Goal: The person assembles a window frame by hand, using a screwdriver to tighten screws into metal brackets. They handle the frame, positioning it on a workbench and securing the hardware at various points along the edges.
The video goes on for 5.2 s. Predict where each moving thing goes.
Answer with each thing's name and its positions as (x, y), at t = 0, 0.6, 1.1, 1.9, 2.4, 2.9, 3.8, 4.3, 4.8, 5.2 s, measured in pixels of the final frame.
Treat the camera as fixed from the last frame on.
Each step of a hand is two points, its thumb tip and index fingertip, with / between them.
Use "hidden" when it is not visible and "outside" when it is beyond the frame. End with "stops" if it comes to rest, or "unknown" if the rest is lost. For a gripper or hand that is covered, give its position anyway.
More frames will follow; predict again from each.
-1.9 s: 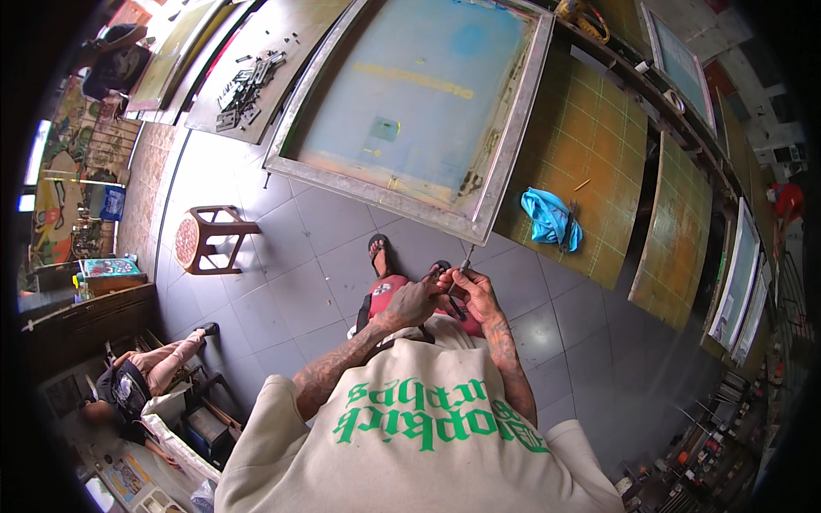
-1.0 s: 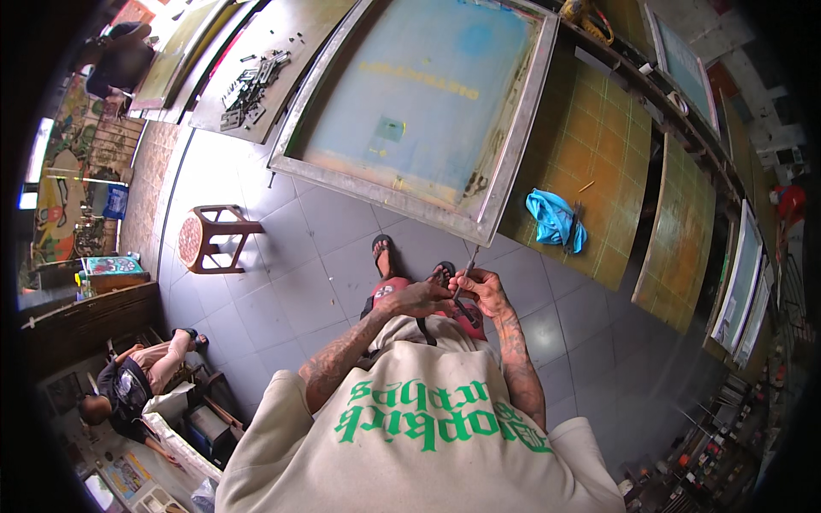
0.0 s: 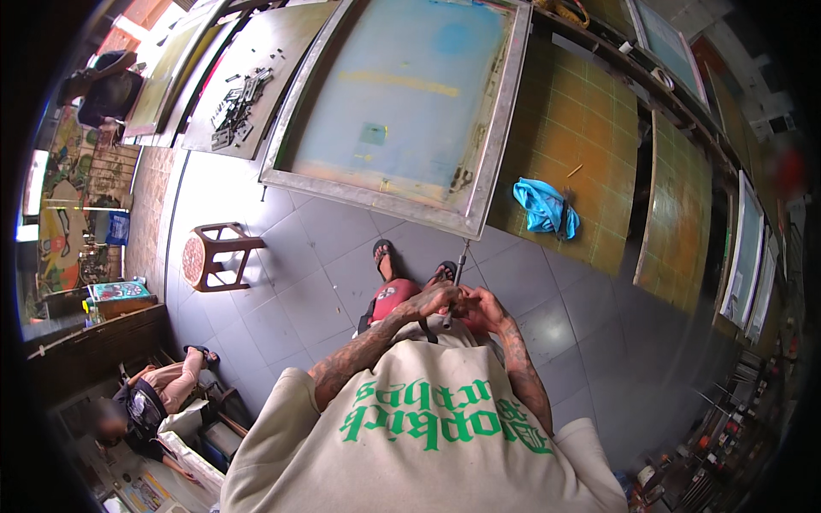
left hand: (451, 310)/(458, 304) (459, 319)/(457, 309) (453, 292)/(473, 304) (422, 285)/(429, 298) (455, 304)/(464, 313) (446, 320)/(438, 306) (419, 304)/(426, 302) (450, 318)/(455, 291) (465, 292)/(465, 301) (462, 295)/(453, 295)
right hand: (472, 293)/(450, 290) (455, 313)/(450, 316) (469, 264)/(455, 259) (466, 261)/(456, 258) (456, 262)/(461, 265) (457, 261)/(453, 264) (462, 265)/(456, 264) (455, 265)/(465, 266) (471, 274)/(457, 273) (462, 274)/(455, 279)

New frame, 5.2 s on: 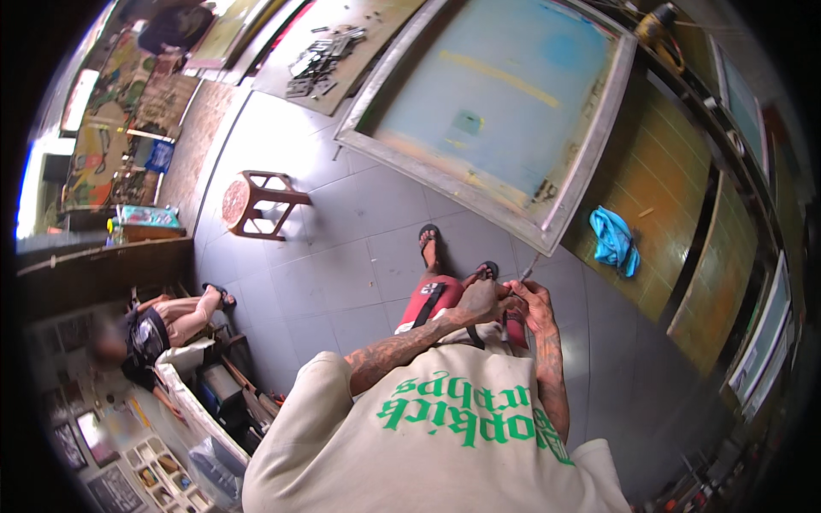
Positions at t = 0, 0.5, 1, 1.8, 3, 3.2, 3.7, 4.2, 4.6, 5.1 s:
Y-shaped metal socket wrench: (513, 291) (505, 298) (509, 298) (510, 297) (501, 307) (503, 297) (502, 301) (497, 303) (492, 303) (470, 303)
left hand: (513, 303)/(503, 301) (513, 311)/(498, 300) (512, 300)/(505, 305) (515, 308)/(507, 313) (509, 300)/(504, 308) (506, 305)/(503, 306) (504, 307)/(500, 318) (506, 307)/(497, 319) (496, 297)/(484, 305) (482, 301)/(469, 306)
right hand: (519, 283)/(510, 285) (513, 282)/(508, 281) (517, 281)/(513, 279) (519, 284)/(512, 283) (516, 283)/(507, 282) (511, 285)/(506, 284) (516, 288)/(508, 284) (533, 269)/(515, 264) (526, 269)/(513, 270) (522, 271)/(515, 271)

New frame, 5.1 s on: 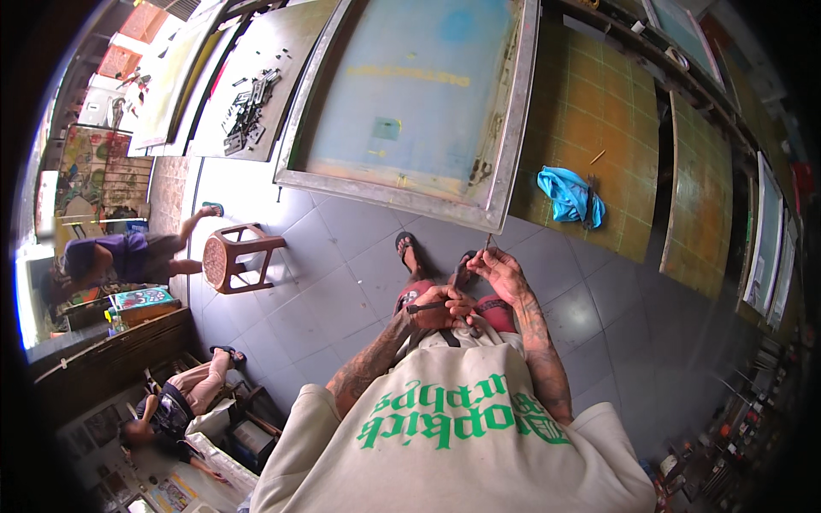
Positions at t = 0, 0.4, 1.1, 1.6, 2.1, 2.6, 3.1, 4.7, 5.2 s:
Y-shaped metal socket wrench: (448, 299) (423, 294) (569, 146) (564, 164) stops
left hand: (457, 293)/(445, 303) (433, 286)/(425, 295) (581, 151)/(571, 147) (571, 146)/(587, 118) (125, 219)/(69, 139) (190, 166)/(157, 114) (153, 145)/(132, 102) unknown
right hand: (488, 253)/(481, 256) (486, 252)/(473, 256) (489, 250)/(477, 264) (484, 251)/(473, 257) (526, 283)/(503, 282) unknown

